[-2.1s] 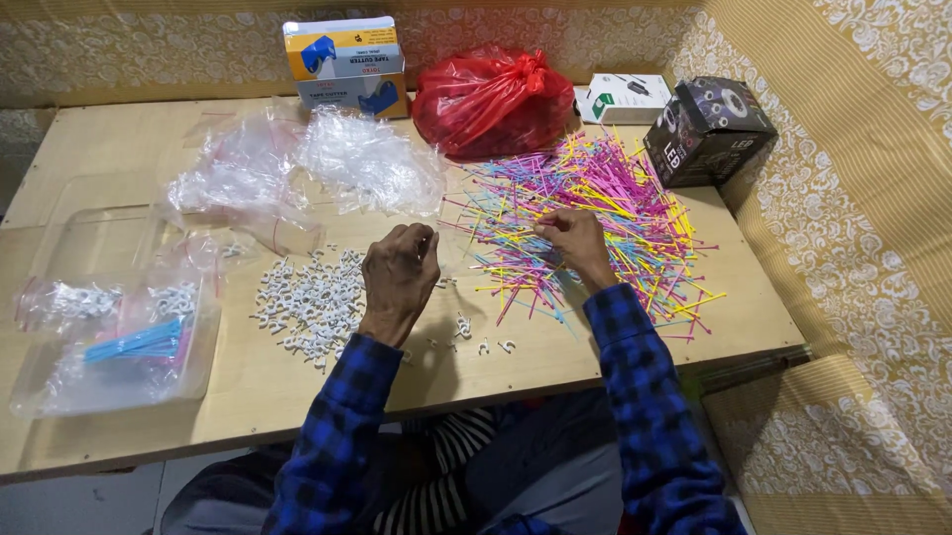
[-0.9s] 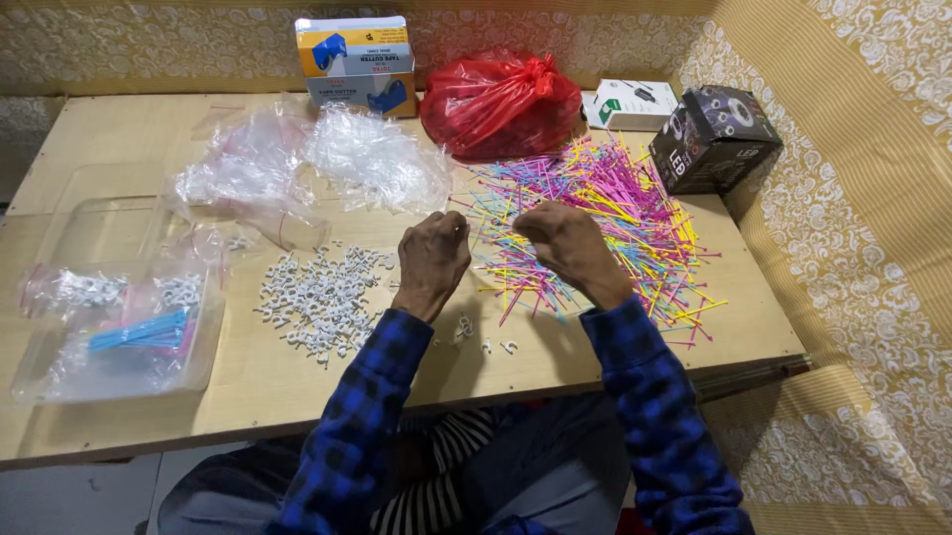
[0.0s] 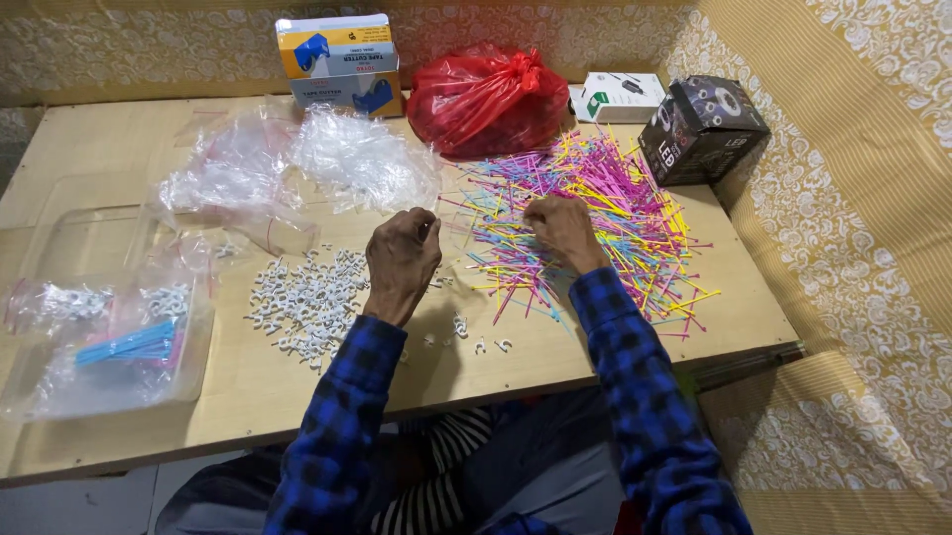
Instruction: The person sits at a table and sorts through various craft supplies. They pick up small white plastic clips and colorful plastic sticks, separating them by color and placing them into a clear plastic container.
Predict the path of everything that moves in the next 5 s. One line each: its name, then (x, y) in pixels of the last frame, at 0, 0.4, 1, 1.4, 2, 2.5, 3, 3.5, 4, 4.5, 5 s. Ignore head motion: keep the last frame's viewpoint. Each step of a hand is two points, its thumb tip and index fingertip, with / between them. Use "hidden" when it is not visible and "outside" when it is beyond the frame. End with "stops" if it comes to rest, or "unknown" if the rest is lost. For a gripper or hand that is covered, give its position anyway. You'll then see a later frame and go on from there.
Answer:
yellow plastic stick: hidden hidden (542, 200) (540, 207) (535, 216) (537, 199) (529, 182) (460, 220) hidden hidden hidden
yellow plastic stick: hidden hidden hidden hidden hidden hidden hidden hidden hidden (507, 203) (467, 244)
right hand: (528, 222)/(526, 216) (514, 224)/(512, 220) (545, 210)/(548, 195) (550, 207)/(550, 201) (561, 211)/(558, 206) (535, 212)/(538, 202) (531, 191)/(528, 183) (471, 216)/(465, 203) (511, 231)/(506, 230) (507, 207)/(509, 190) (475, 232)/(466, 214)

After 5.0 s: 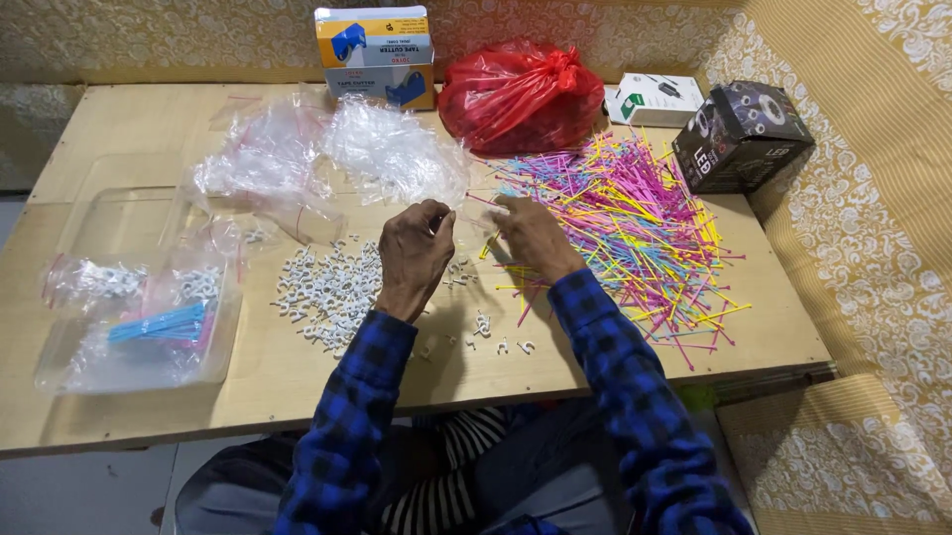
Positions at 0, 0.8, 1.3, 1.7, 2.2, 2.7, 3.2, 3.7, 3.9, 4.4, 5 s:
small clear zip bag: (463, 245) (467, 244) (481, 246) stops
yellow plastic stick: (489, 242) (538, 187) (493, 228) hidden hidden hidden hidden hidden hidden hidden hidden
yellow plastic stick: hidden hidden hidden hidden (570, 242) (583, 217) (574, 228) hidden hidden hidden hidden
left hand: (451, 216)/(450, 220) (456, 217)/(455, 220) (473, 217)/(472, 219) (481, 222)/(478, 222) stops
right hand: (498, 231)/(490, 212) (539, 206)/(537, 183) (521, 227)/(508, 219) (550, 248)/(550, 239) (567, 238)/(562, 229) (570, 223)/(571, 209) (574, 230)/(569, 228) (581, 246)/(582, 242) (590, 248)/(588, 243) (567, 264)/(560, 257) (554, 269)/(546, 259)

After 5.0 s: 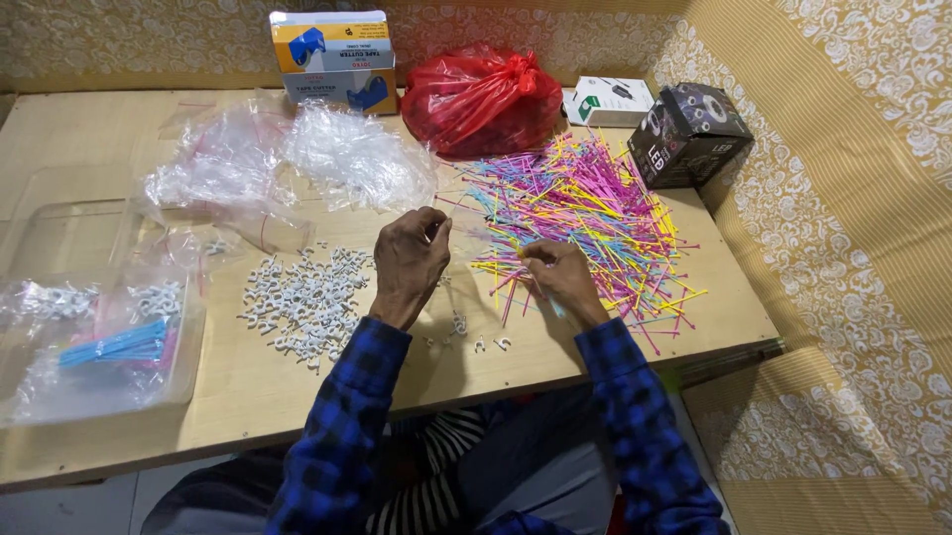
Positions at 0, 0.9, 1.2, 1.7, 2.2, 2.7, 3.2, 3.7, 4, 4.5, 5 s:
yellow plastic stick: (518, 254) (483, 233) hidden hidden hidden hidden hidden hidden hidden hidden hidden
yellow plastic stick: hidden hidden hidden hidden hidden hidden hidden (524, 217) (536, 208) (545, 209) hidden
right hand: (526, 265)/(518, 256) (502, 225)/(492, 218) (518, 271)/(508, 251) (542, 234)/(536, 231) (505, 262)/(503, 251) (506, 245)/(503, 240) (490, 256)/(496, 252) (519, 224)/(519, 215) (529, 218)/(527, 205) (541, 215)/(545, 210) (559, 205)/(559, 206)

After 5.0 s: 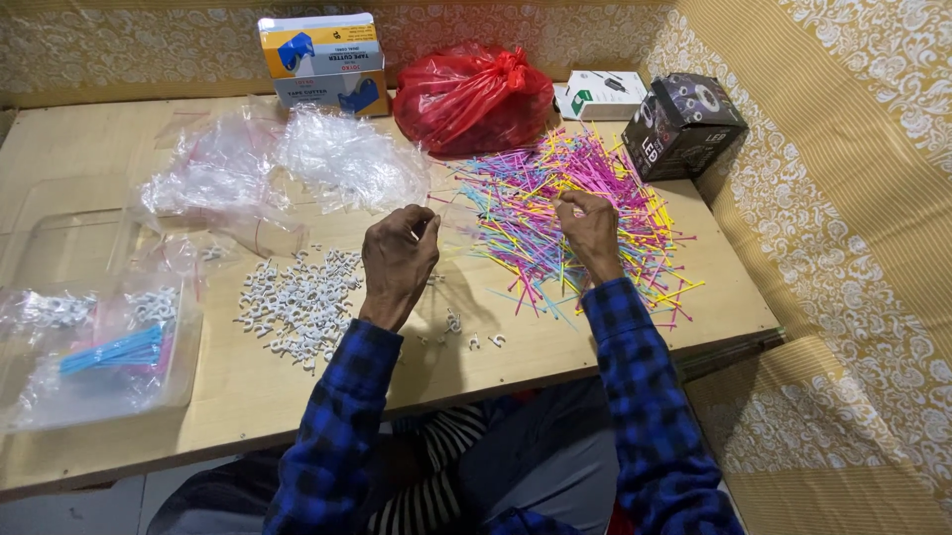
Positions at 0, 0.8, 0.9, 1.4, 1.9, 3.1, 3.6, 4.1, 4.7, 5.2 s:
yellow plastic stick: hidden hidden hidden (535, 192) (478, 220) hidden hidden hidden hidden hidden
yellow plastic stick: hidden hidden hidden hidden hidden hidden hidden (522, 205) (526, 206) (505, 196)
right hand: (550, 202)/(551, 203) (510, 236)/(508, 231) (510, 235)/(512, 233) (523, 209)/(522, 199) (495, 210)/(484, 210) (498, 220)/(499, 213) (505, 233)/(501, 226) (519, 221)/(520, 214) (523, 215)/(523, 208) (510, 202)/(503, 190)

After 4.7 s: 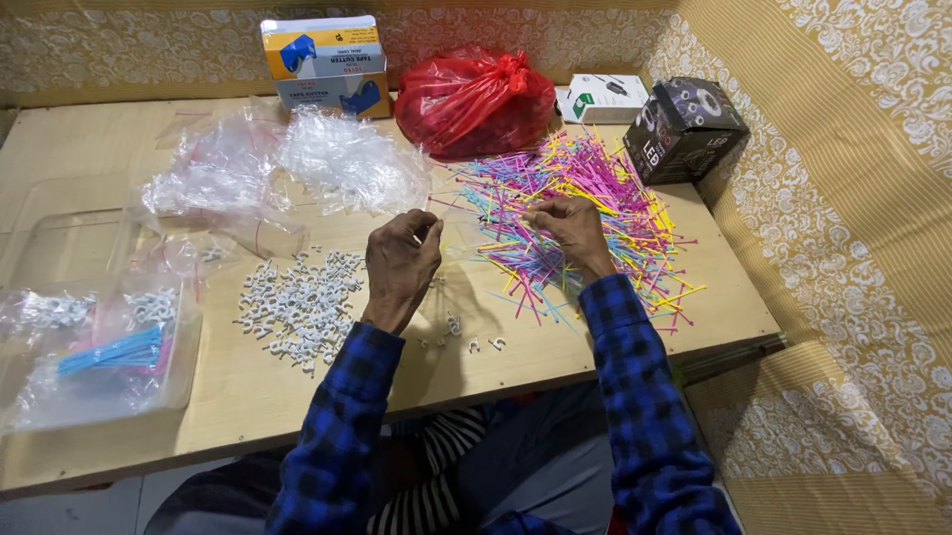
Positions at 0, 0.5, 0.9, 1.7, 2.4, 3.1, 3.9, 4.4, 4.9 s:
small clear zip bag: (449, 253) (451, 252) (449, 250) (449, 252) (451, 252) (455, 249) (462, 251) stops
yellow plastic stick: (528, 210) (508, 199) (459, 232) hidden hidden hidden hidden hidden hidden
yellow plastic stick: hidden hidden hidden hidden (532, 201) (507, 211) hidden hidden hidden
left hand: (437, 225)/(438, 229) (444, 223)/(442, 226) (441, 222)/(439, 225) (439, 223)/(439, 228) (442, 223)/(442, 226) (446, 221)/(446, 223) (453, 222)/(454, 226) stops
right hand: (525, 218)/(526, 212) (513, 205)/(506, 193) (485, 204)/(472, 202) (504, 241)/(503, 229) (521, 221)/(518, 214) (519, 216)/(512, 206) (550, 261)/(563, 244) (566, 249)/(560, 237) (557, 224)/(551, 220)

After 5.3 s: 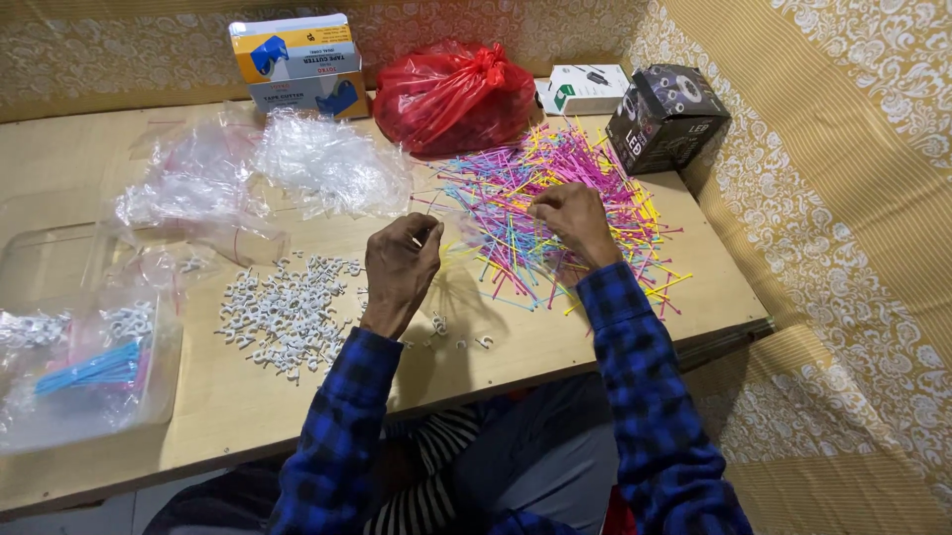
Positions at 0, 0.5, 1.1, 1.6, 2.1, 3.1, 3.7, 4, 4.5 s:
right hand: (532, 211)/(528, 205) (528, 210)/(522, 203) (539, 224)/(535, 220) (545, 205)/(541, 194) (546, 187)/(550, 180) (509, 250)/(506, 238) (533, 236)/(533, 234) (522, 231)/(526, 220) (527, 232)/(526, 217)

